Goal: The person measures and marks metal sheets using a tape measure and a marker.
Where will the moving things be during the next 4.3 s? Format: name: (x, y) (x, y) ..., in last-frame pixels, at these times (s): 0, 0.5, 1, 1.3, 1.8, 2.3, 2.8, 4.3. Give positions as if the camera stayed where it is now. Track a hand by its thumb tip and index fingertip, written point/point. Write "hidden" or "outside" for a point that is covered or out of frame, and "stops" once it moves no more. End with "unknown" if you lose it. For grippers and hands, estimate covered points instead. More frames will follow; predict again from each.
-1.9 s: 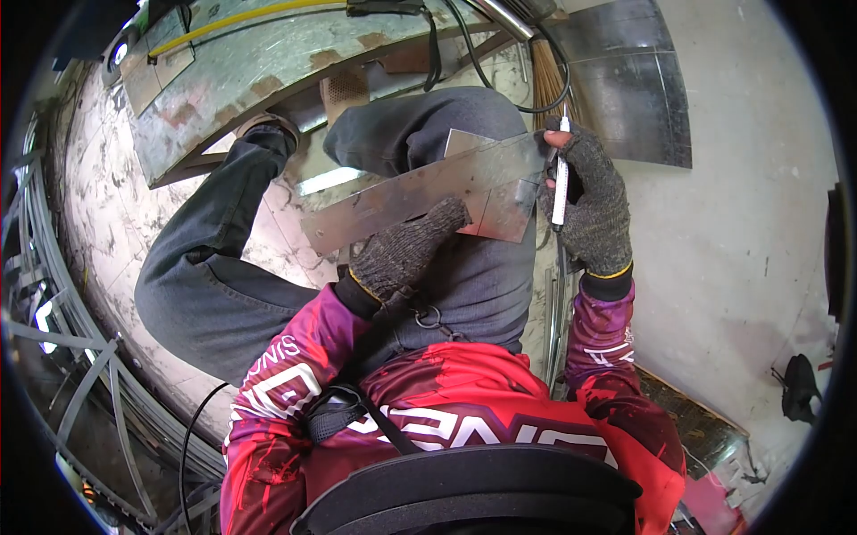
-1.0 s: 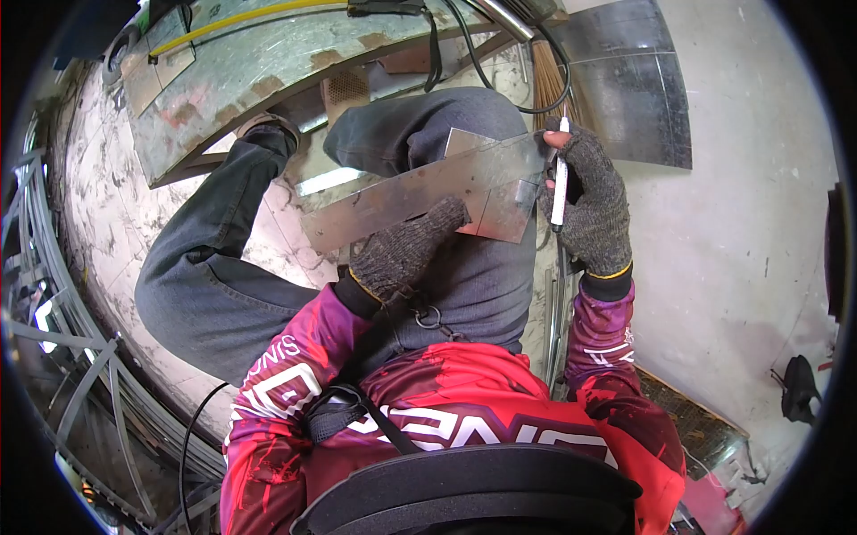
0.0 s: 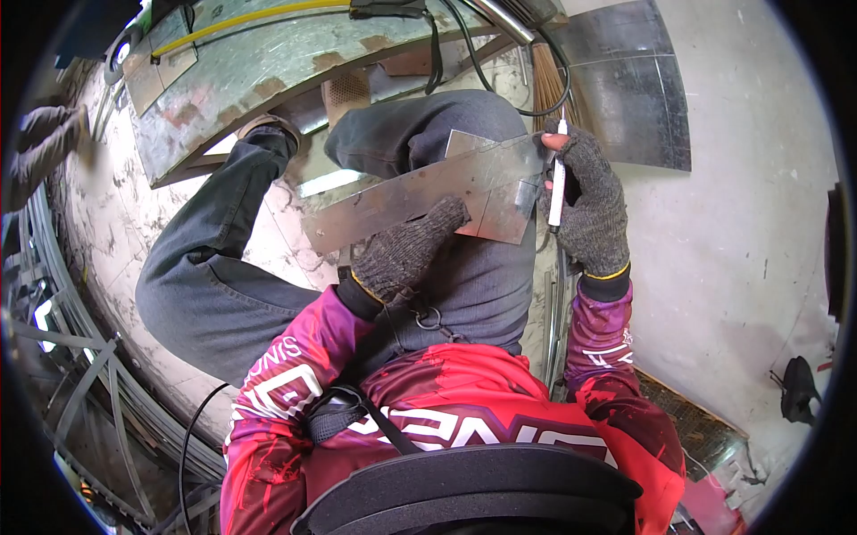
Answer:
steel try square with black handle: (435, 189) (434, 187) (425, 183) (421, 192) (421, 186) (421, 203) (427, 202) (411, 187)
small marked metal sheet: (487, 197) (486, 197) (476, 196) (465, 213) (461, 210) (454, 214) (453, 217) (430, 214)
white marker pen: (558, 178) (560, 178) (548, 174) (541, 198) (537, 204) (534, 211) (536, 218) (576, 190)
left hand: (438, 237)/(459, 209) (434, 237)/(457, 207) (427, 232)/(451, 202) (422, 242)/(435, 207) (435, 247)/(441, 212) (429, 257)/(454, 229) (431, 230)/(433, 203) (405, 226)/(418, 195)
right hand: (549, 192)/(543, 138) (547, 192)/(545, 138) (537, 189)/(534, 140) (534, 206)/(531, 161) (533, 216)/(530, 170) (530, 221)/(530, 176) (526, 227)/(535, 183) (534, 181)/(538, 150)

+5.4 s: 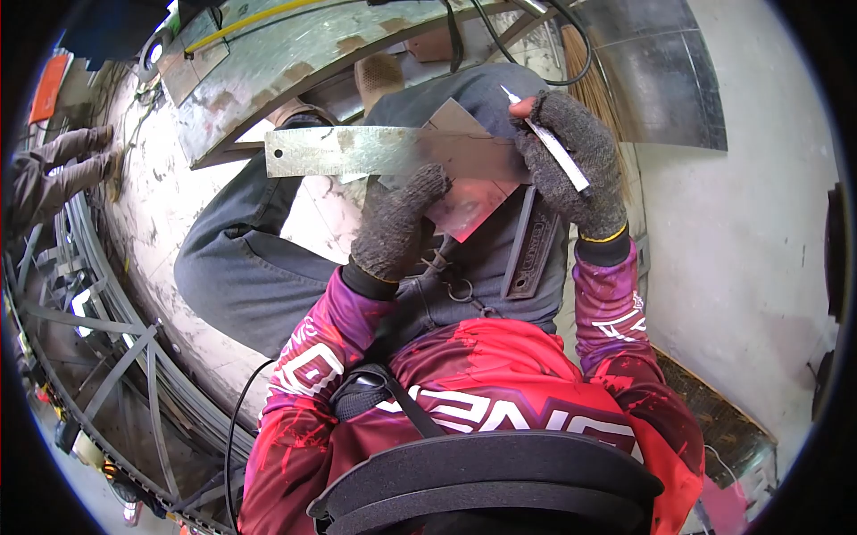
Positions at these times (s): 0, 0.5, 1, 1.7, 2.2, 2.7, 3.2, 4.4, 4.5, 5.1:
white marker pen: (550, 142) (552, 143) (552, 144) (551, 143) (550, 143) (550, 142) (551, 143) (536, 115) (527, 112) (501, 111)
left hand: (444, 205)/(435, 165) (446, 207)/(442, 167) (452, 205)/(445, 168) (449, 199)/(442, 163) (455, 201)/(443, 162) (454, 199)/(442, 163) (449, 193)/(442, 162) (446, 192)/(439, 158) (444, 186)/(440, 156) (444, 197)/(439, 167)

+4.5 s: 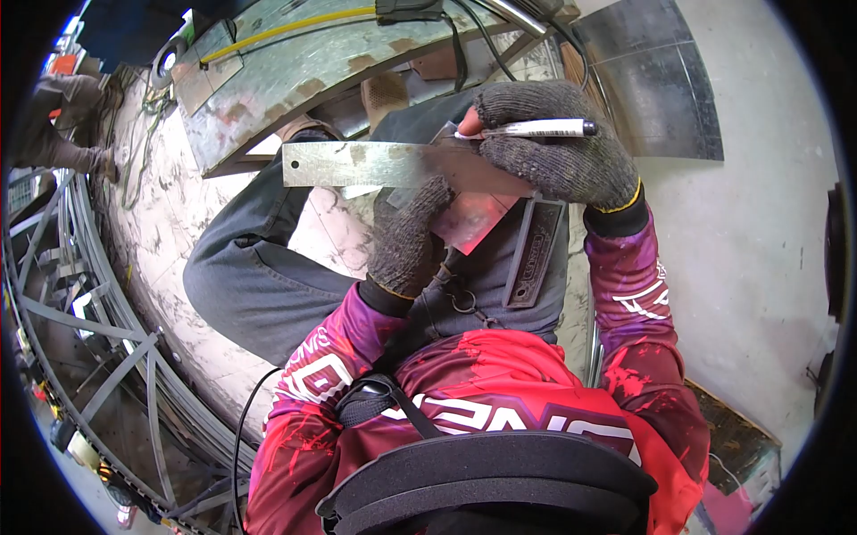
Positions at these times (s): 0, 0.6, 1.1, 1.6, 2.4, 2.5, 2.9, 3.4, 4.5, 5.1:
steel try square with black handle: (431, 165) (431, 164) (430, 164) (431, 165) (436, 166) (437, 164) (421, 155) (476, 100) (482, 95) (431, 145)
small marked metal sheet: (457, 195) (458, 195) (457, 195) (458, 195) (458, 194) (458, 193) (447, 190) (329, 212) (445, 193) (446, 170)
white marker pen: (529, 128) (506, 128) (506, 129) (528, 128) (575, 122) (581, 121) (545, 176) (577, 191) (576, 202) (551, 187)
left hand: (451, 199)/(447, 171) (450, 210)/(445, 181) (446, 208)/(445, 178) (449, 205)/(445, 177) (437, 200)/(438, 171) (444, 205)/(447, 179) (444, 202)/(437, 175) (320, 253)/(279, 188) (440, 215)/(450, 198) (450, 215)/(456, 189)
right hand: (488, 155)/(469, 123) (473, 158)/(456, 134) (473, 158)/(456, 137) (488, 157)/(473, 134) (536, 145)/(523, 121) (538, 140)/(529, 112) (512, 190)/(527, 147) (532, 198)/(557, 166) (539, 204)/(561, 174) (536, 196)/(532, 158)

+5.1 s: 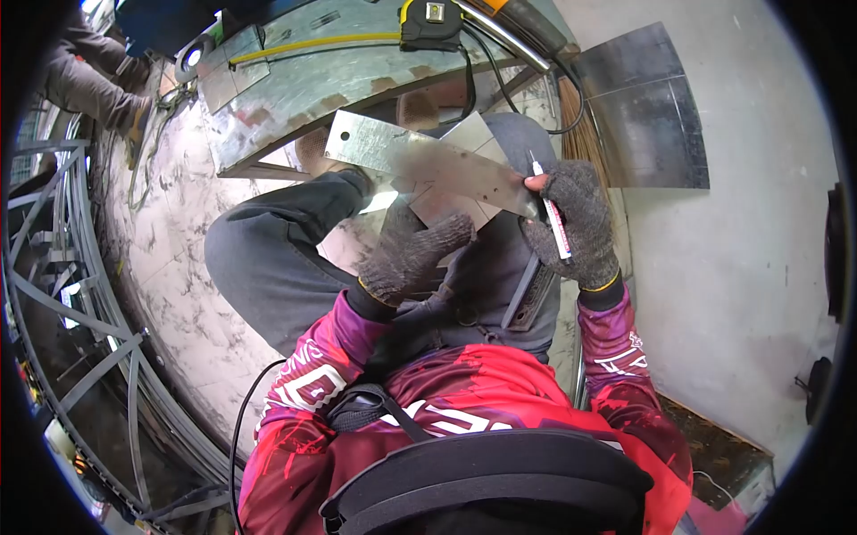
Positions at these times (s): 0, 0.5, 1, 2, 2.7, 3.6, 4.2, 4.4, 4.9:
steel try square with black handle: (445, 166) (430, 190) (428, 191) (427, 197) stops
small marked metal sheet: (455, 190) (452, 210) (455, 223) stops
white marker pen: (550, 209) (541, 217) (538, 222) (530, 224) stops
left hand: (457, 232)/(464, 208) (436, 250)/(457, 218) (424, 252)/(448, 221) (419, 247)/(444, 224) stops
right hand: (536, 217)/(535, 182) (524, 228)/(520, 192) (523, 230)/(518, 193) (525, 230)/(509, 197) stops

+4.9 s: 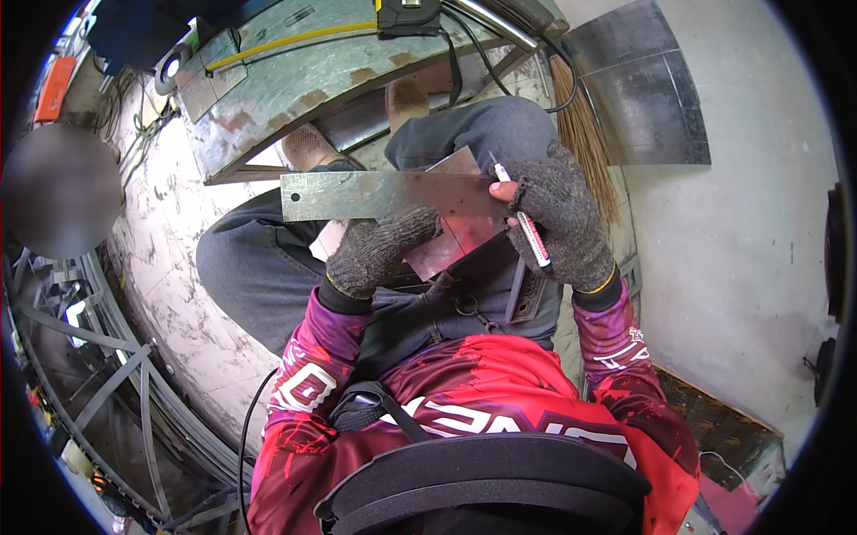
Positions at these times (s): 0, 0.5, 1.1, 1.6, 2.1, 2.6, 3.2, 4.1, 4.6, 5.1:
white marker pen: (521, 214) (521, 214) (521, 214) (522, 214) (523, 214) (523, 215) (546, 211) (538, 214) stops
right hand: (514, 220)/(498, 189) (515, 220)/(497, 189) (514, 221)/(496, 189) (516, 219)/(497, 190) (515, 218)/(499, 188) (516, 220)/(499, 188) (535, 216)/(524, 180) (527, 225)/(517, 186) stops

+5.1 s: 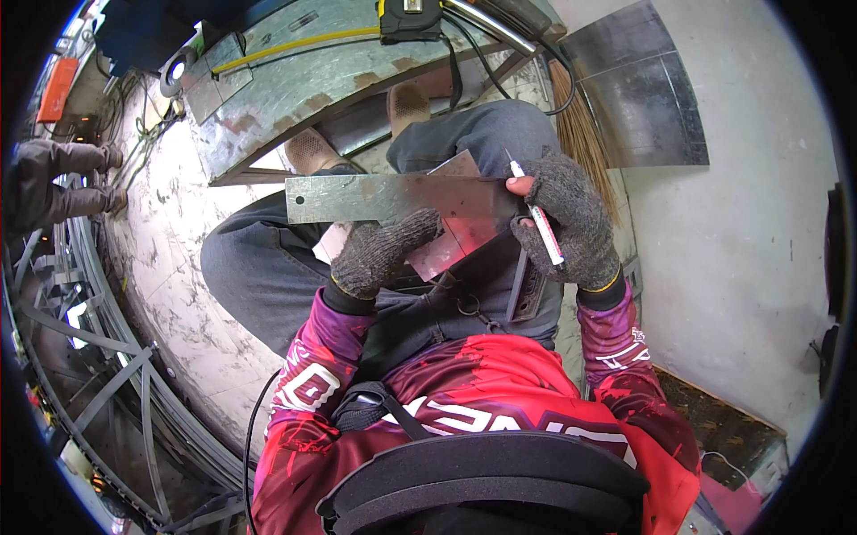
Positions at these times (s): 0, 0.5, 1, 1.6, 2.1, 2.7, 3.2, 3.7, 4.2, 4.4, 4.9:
steel try square with black handle: (416, 197) (417, 197) (417, 196) (417, 196) (418, 196) (418, 196) (422, 189) (416, 183) (490, 119) (493, 117) (494, 114)
small marked metal sheet: (449, 222) (449, 222) (450, 223) (450, 222) (448, 222) (447, 223) (442, 213) (385, 184) (325, 112) (324, 87) (316, 95)
white marker pen: (537, 213) (558, 193) (522, 183) (510, 177) (538, 168) (565, 170) (536, 197) (545, 194) (569, 193) stops
left hand: (413, 236)/(430, 217) (413, 239)/(432, 219) (413, 246)/(434, 222) (411, 245)/(436, 220) (416, 235)/(430, 213) (408, 244)/(427, 219) (415, 229)/(432, 212) (382, 224)/(371, 184) (236, 117)/(284, 84) (258, 69)/(283, 65) (419, 229)/(417, 210)
right hand: (526, 223)/(516, 186) (523, 198)/(514, 165) (479, 198)/(468, 170) (473, 197)/(460, 170) (497, 194)/(487, 166) (527, 192)/(518, 170) (517, 190)/(513, 170) (499, 230)/(530, 167) (532, 198)/(561, 171) stops

